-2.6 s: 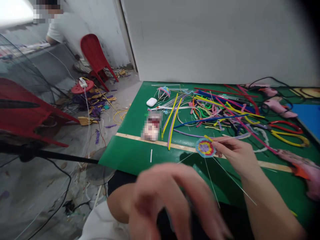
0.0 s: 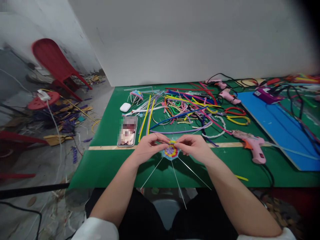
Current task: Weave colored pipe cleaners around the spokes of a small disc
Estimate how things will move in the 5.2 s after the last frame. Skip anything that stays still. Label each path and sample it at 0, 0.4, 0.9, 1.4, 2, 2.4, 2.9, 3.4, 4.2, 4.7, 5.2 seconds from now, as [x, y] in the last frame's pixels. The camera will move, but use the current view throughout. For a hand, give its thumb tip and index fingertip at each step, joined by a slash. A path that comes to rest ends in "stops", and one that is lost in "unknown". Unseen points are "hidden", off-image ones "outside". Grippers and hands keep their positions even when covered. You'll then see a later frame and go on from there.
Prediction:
long yellow pipe cleaner: [240, 177] [242, 180] [244, 183] [244, 184] [242, 182] [240, 181] [240, 181] [241, 179] [170, 142] [171, 143] [170, 147]
left hand: [168, 146]/[169, 144] [133, 144]/[133, 133] [130, 153]/[127, 141] [141, 146]/[145, 139] [169, 143]/[171, 138] [170, 146]/[166, 141] [169, 148]/[165, 142] [169, 145]/[165, 142] [167, 145]/[167, 143] [166, 147]/[169, 145] [156, 145]/[164, 135]

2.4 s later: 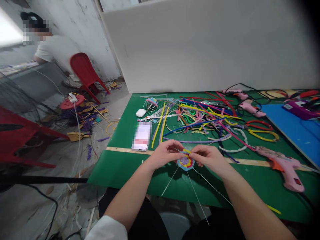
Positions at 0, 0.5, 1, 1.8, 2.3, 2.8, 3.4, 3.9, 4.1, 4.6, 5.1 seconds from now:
multicolored woven disc with white spokes: [186, 161] [185, 161] [184, 161] [184, 159] [186, 161] [186, 166] [185, 170] [185, 155] stops
long yellow pipe cleaner: [271, 208] [272, 208] [273, 206] [186, 151] [187, 153] [186, 157] [185, 161] [188, 149] stops
left hand: [187, 156]/[182, 150] [186, 157]/[181, 151] [185, 155]/[181, 151] [184, 155]/[183, 153] [182, 156]/[185, 155] [173, 153]/[181, 144] [183, 159]/[183, 158] [185, 154]/[186, 146] [186, 154]/[186, 148] [186, 154]/[186, 146] [186, 153]/[183, 146]
right hand: [189, 155]/[190, 157] [188, 156]/[187, 154] [189, 156]/[186, 153] [188, 155]/[186, 154] [188, 156]/[187, 155] [189, 161]/[186, 160] [188, 163]/[185, 161] [191, 153]/[189, 150] [191, 153]/[188, 150] [190, 152]/[188, 151] [189, 151]/[185, 147]

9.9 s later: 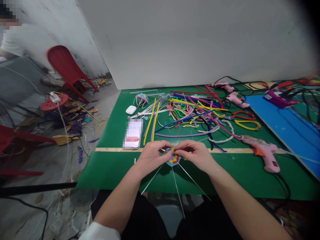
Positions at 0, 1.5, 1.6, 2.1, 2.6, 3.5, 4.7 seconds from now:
multicolored woven disc with white spokes: [173, 157] [172, 155] [172, 155] [172, 155] [172, 154] [170, 154] [167, 150]
long yellow pipe cleaner: [173, 150] [172, 148] [173, 148] [173, 148] [173, 146] [173, 148] [260, 164]
left hand: [173, 151]/[176, 151] [170, 149]/[173, 148] [171, 149]/[174, 147] [170, 149]/[173, 148] [173, 150]/[173, 146] [169, 147]/[171, 145] [168, 144]/[169, 142]
right hand: [175, 152]/[174, 150] [174, 150]/[173, 150] [174, 149]/[174, 150] [174, 149]/[173, 150] [175, 148]/[175, 148] [174, 150]/[174, 148] [187, 147]/[187, 150]

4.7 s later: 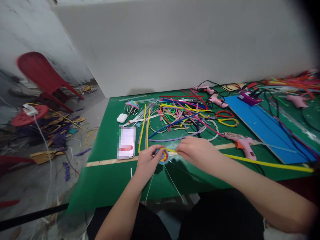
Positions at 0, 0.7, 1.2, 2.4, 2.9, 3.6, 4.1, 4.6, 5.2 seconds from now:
multicolored woven disc with white spokes: [162, 156] [166, 164] [160, 165] [161, 158] [162, 158] [160, 155] [160, 155] [166, 166] [158, 156]
long yellow pipe cleaner: [240, 159] [236, 124] [171, 153] [210, 173] [213, 174] [208, 167] [221, 189] [249, 151] [174, 152]
left hand: [163, 150]/[163, 148] [166, 158]/[170, 157] [163, 156]/[163, 154] [164, 153]/[164, 151] [163, 152]/[163, 150] [162, 150]/[162, 147] [160, 150]/[161, 147] [168, 159]/[168, 157] [159, 150]/[158, 147]
right hand: [181, 150]/[180, 154] [175, 144]/[180, 149] [176, 155]/[180, 158] [169, 159]/[165, 154] [170, 157]/[167, 157] [180, 162]/[174, 162] [172, 166]/[172, 172] [179, 153]/[189, 157] [172, 158]/[167, 150]

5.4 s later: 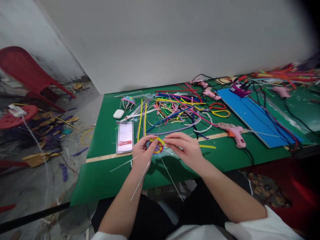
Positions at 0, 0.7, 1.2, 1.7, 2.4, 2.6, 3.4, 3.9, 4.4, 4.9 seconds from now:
multicolored woven disc with white spokes: [157, 145] [164, 144] [162, 159] [163, 152] [166, 151] [165, 149] [164, 149] [164, 150] [166, 152] [169, 162]
long yellow pipe cleaner: [202, 146] [171, 139] [212, 152] [171, 147] [190, 154] [168, 143] [172, 145] [228, 154] [213, 134] [213, 130]
left hand: [158, 140]/[157, 137] [159, 160]/[162, 134] [165, 156]/[166, 148] [165, 147]/[162, 145] [168, 147]/[167, 144] [167, 145]/[166, 144] [166, 145]/[165, 144] [166, 145]/[166, 145] [169, 148]/[169, 147] [173, 158]/[173, 156]
right hand: [169, 145]/[163, 142] [171, 141]/[170, 140] [168, 152]/[167, 151] [171, 152]/[165, 146] [170, 147]/[169, 145] [169, 146]/[169, 145] [173, 149]/[170, 147] [183, 149]/[183, 152] [177, 142]/[180, 147] [177, 146]/[181, 148]

